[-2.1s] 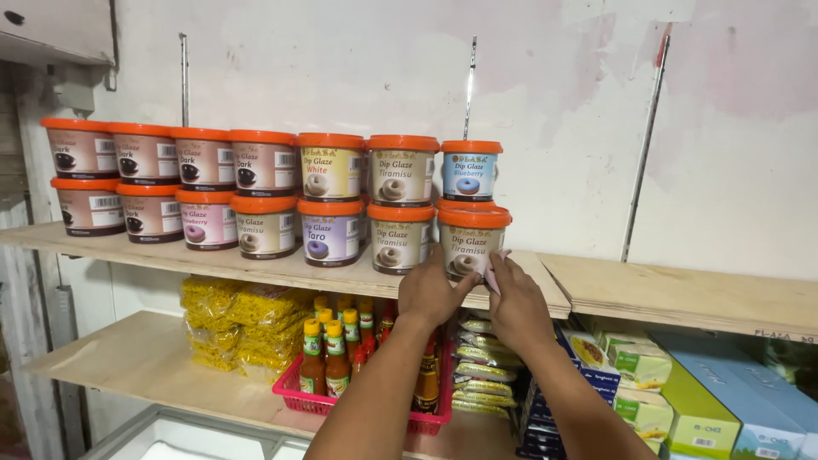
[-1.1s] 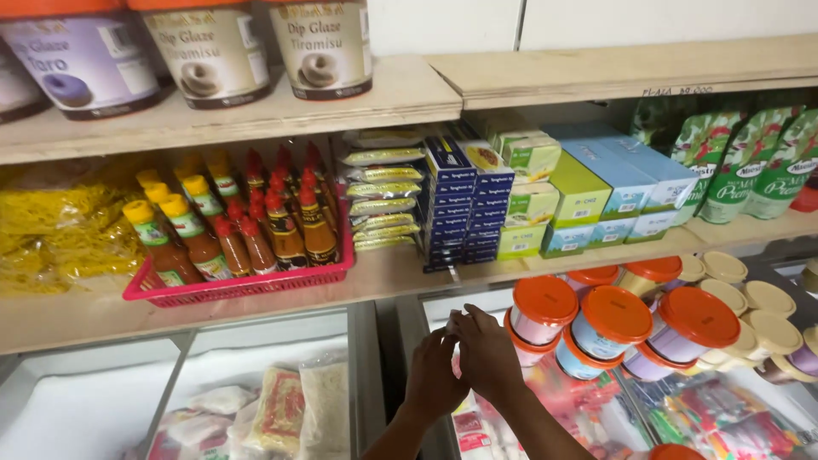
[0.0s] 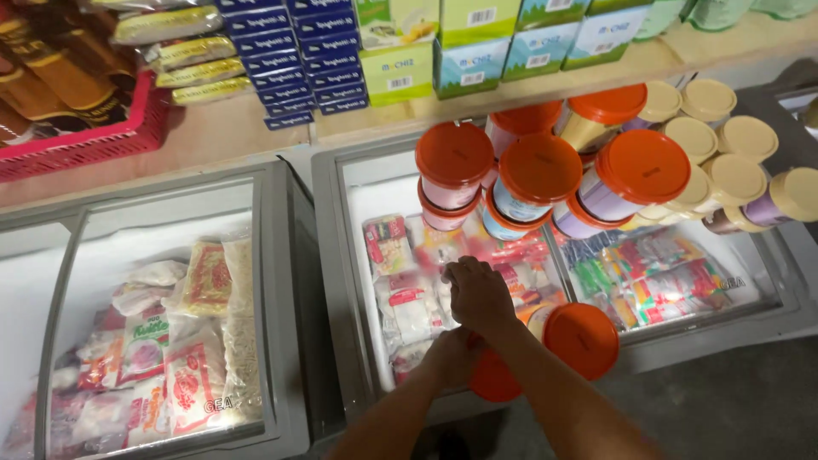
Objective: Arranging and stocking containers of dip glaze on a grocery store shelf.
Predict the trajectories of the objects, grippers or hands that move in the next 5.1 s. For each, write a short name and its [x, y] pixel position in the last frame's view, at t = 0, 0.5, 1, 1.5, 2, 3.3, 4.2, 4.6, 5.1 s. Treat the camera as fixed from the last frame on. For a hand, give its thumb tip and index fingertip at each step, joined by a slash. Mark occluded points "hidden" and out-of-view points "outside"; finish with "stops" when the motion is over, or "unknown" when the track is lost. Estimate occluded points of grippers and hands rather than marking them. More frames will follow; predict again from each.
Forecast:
pink strawberry dip glaze tub with orange lid: [493, 368] [434, 263] [408, 274] [398, 270] [426, 266] [391, 262] [379, 282] [408, 272] [391, 264]
small pink wiping cloth: [449, 271] [440, 246] [405, 237] [394, 239] [386, 255] [411, 248] hidden hidden hidden
left hand: [484, 344]/[479, 336] [421, 251]/[416, 247] [396, 262]/[413, 264] [372, 255]/[406, 249] [378, 259]/[420, 252] [410, 271]/[383, 235] [385, 275]/[366, 256] [398, 265]/[391, 249] [406, 269]/[370, 255]
right hand: [455, 286]/[450, 278] [450, 267]/[444, 240] [414, 264]/[412, 232] [402, 275]/[398, 243] [404, 284]/[393, 259] [404, 280]/[402, 251] [408, 264]/[410, 240] [438, 241]/[420, 247] [441, 257]/[418, 263]

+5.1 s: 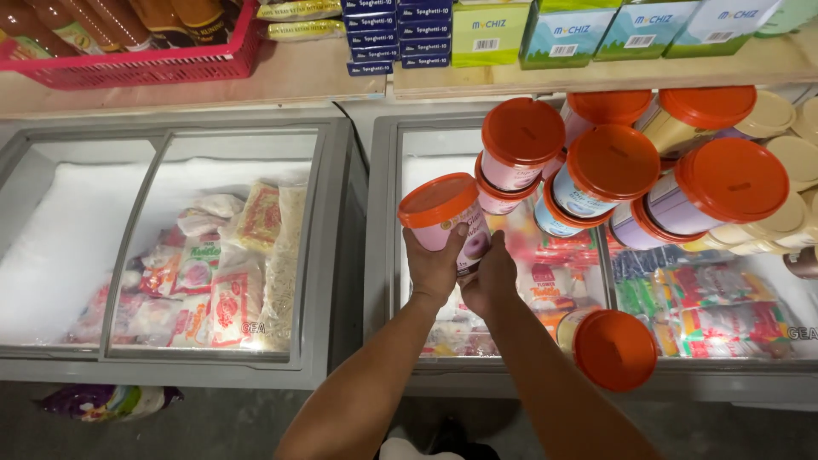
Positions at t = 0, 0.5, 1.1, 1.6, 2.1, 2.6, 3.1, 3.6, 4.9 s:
pink strawberry dip glaze tub with orange lid: [449, 224] [452, 216] [455, 206] [467, 109] outside outside hidden hidden outside
left hand: [463, 229]/[431, 212] [447, 215]/[434, 198] [464, 222]/[432, 178] [472, 124]/[424, 63] outside unknown
right hand: [497, 231]/[473, 232] [485, 235]/[466, 226] [497, 218]/[478, 217] [527, 143]/[510, 122] outside outside unknown

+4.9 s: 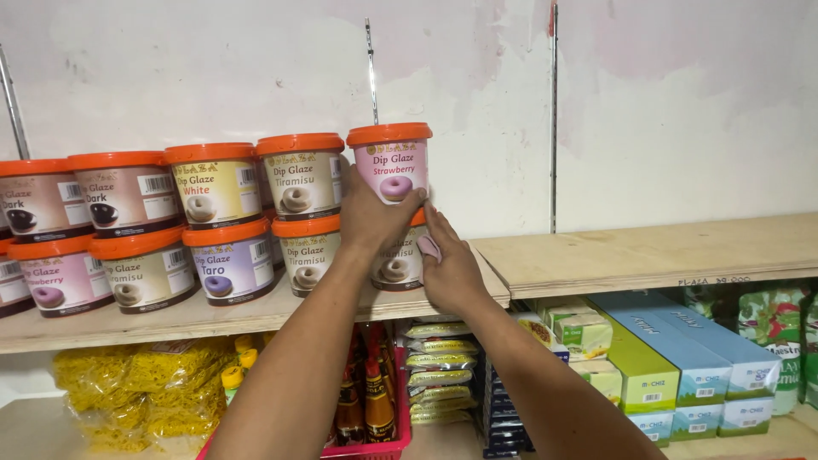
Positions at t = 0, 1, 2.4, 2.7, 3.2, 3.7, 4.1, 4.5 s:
small pink wiping cloth: [429, 247] [429, 251] [728, 417] outside outside outside outside outside
left hand: [421, 193]/[358, 162] [421, 202]/[352, 174] [719, 415]/[710, 382] outside outside outside outside outside
right hand: [431, 257]/[428, 201] [433, 266]/[440, 210] [739, 438]/[720, 405] outside outside outside outside outside

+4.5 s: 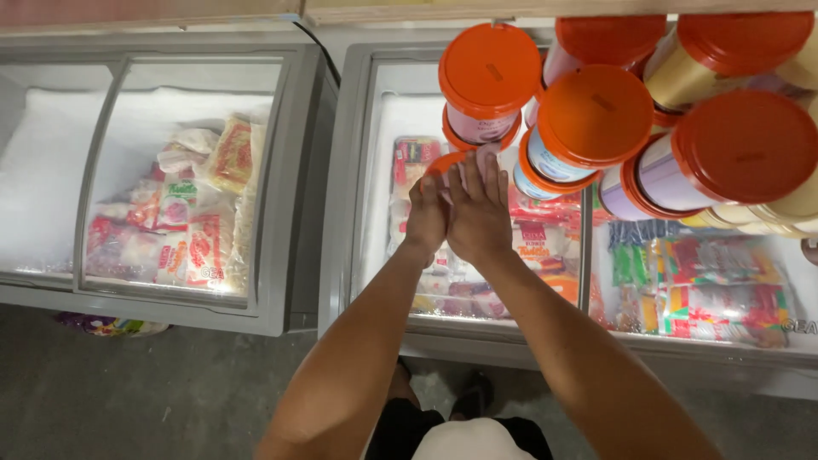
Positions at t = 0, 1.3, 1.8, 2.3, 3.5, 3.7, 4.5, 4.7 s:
yellow 'White' dip glaze tub with orange lid: [452, 187] [459, 194] [461, 191] [460, 185] [461, 191] [462, 192] [457, 173] [455, 170]
small pink wiping cloth: [468, 172] [473, 229] [455, 208] [436, 190] [474, 161] [464, 165] [432, 159] [437, 192]
left hand: [421, 176]/[433, 179] [420, 176]/[449, 169] [421, 174]/[451, 172] [416, 178]/[447, 172] [425, 180]/[459, 178] [426, 180]/[460, 181] [413, 164]/[442, 160] [410, 165]/[437, 163]
right hand: [448, 200]/[452, 166] [481, 214]/[476, 195] [471, 207]/[461, 177] [453, 208]/[432, 194] [472, 172]/[472, 158] [462, 169]/[461, 160] [431, 157]/[427, 149] [434, 204]/[430, 197]

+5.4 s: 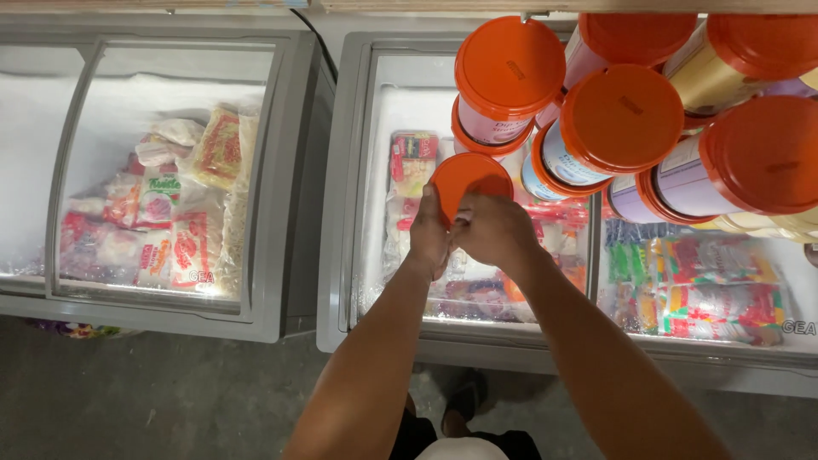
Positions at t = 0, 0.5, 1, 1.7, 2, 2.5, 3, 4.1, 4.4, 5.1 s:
yellow 'White' dip glaze tub with orange lid: [469, 194] [485, 211] [493, 261] [492, 258] [512, 245] [502, 237] [512, 201] [545, 143] outside hidden
small pink wiping cloth: [461, 220] [502, 264] hidden hidden hidden hidden [497, 271] hidden hidden hidden
left hand: [426, 185]/[452, 185] [506, 250]/[482, 190] [485, 248]/[468, 219] [487, 255]/[496, 242] [484, 229]/[499, 227] [513, 244]/[496, 215] [534, 218]/[494, 179] [592, 231]/[517, 88] [752, 104]/outside unknown
right hand: [462, 224]/[468, 223] [529, 221]/[537, 200] [516, 226]/[491, 236] [526, 239]/[507, 242] [539, 242]/[517, 235] [553, 244]/[540, 235] [505, 252]/[508, 246] [580, 218]/[618, 142] [672, 123]/[711, 0] unknown

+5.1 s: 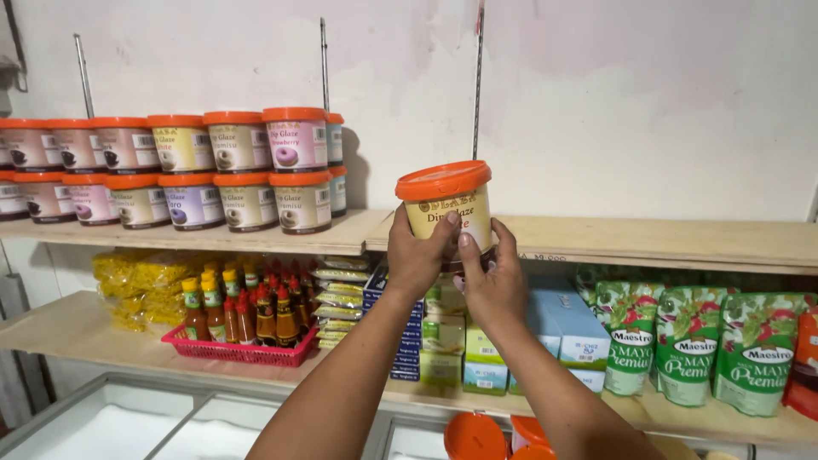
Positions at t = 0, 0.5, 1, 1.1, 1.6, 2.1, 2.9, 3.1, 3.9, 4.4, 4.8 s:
yellow 'White' dip glaze tub with orange lid: [447, 215] [418, 197] [418, 201] [416, 199] [403, 196] [408, 193] stops
left hand: [453, 214]/[433, 203] [423, 187]/[404, 179] [422, 196]/[396, 184] [430, 205]/[401, 184] [412, 210]/[407, 196] [418, 206]/[382, 185] [422, 211]/[382, 196] [420, 210]/[384, 198] [418, 217]/[382, 199] [418, 216]/[384, 200] [417, 217]/[388, 204]
right hand: [464, 239]/[484, 220] [452, 219]/[456, 202] [446, 214]/[449, 202] [431, 209]/[447, 203] [422, 226]/[426, 232] [422, 226]/[424, 231] stops

